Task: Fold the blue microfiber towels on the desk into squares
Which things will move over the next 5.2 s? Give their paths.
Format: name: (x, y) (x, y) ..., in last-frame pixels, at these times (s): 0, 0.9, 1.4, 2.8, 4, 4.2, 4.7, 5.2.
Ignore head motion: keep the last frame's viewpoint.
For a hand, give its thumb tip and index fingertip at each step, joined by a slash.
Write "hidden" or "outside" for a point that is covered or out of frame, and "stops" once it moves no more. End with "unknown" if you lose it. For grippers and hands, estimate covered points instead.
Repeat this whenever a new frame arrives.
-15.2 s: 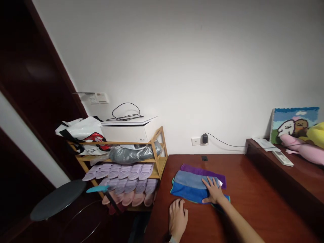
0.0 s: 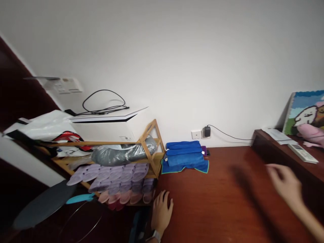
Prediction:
blue microfiber towel: (185, 160) (183, 161) (179, 155) outside outside outside outside outside
left hand: (169, 199)/(169, 192) (168, 203)/(169, 194) (168, 202)/(169, 193) (204, 206)/(207, 194) outside outside outside (169, 234)/(170, 235)
right hand: (249, 169)/(246, 169) (190, 162)/(188, 163) (184, 135)/(185, 136) (293, 156)/(276, 149) outside outside unknown

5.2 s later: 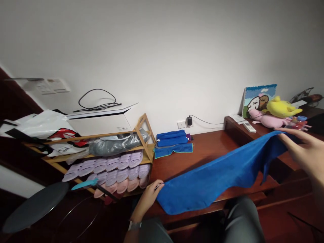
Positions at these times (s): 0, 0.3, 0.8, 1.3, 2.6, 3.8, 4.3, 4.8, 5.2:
blue microfiber towel: (220, 175) (202, 165) (199, 166) (200, 176) stops
left hand: (163, 184)/(164, 186) (150, 159)/(149, 160) (153, 189)/(157, 188) (162, 209)/(161, 203) (164, 171)/(163, 165) (164, 171)/(162, 164) stops
right hand: (277, 135)/(278, 130) (255, 133)/(255, 132) (250, 167)/(248, 166) (253, 186)/(250, 183) (228, 177)/(227, 171) (225, 156)/(227, 152) (224, 157)/(226, 152) (202, 159)/(201, 153) (174, 170)/(175, 163)

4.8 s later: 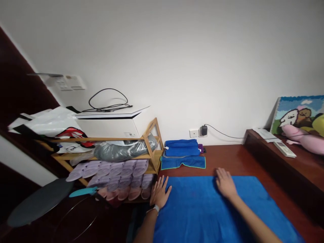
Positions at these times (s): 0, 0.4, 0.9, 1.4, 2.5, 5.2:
left hand: (170, 186)/(168, 177) (169, 185)/(168, 177) (169, 185)/(168, 176) (171, 185)/(168, 176) (177, 214)/(177, 200) unknown
right hand: (218, 179)/(216, 171) (184, 188)/(185, 178) (253, 184)/(256, 177) (249, 182)/(253, 177) (197, 211)/(198, 196) (278, 219)/(279, 207)

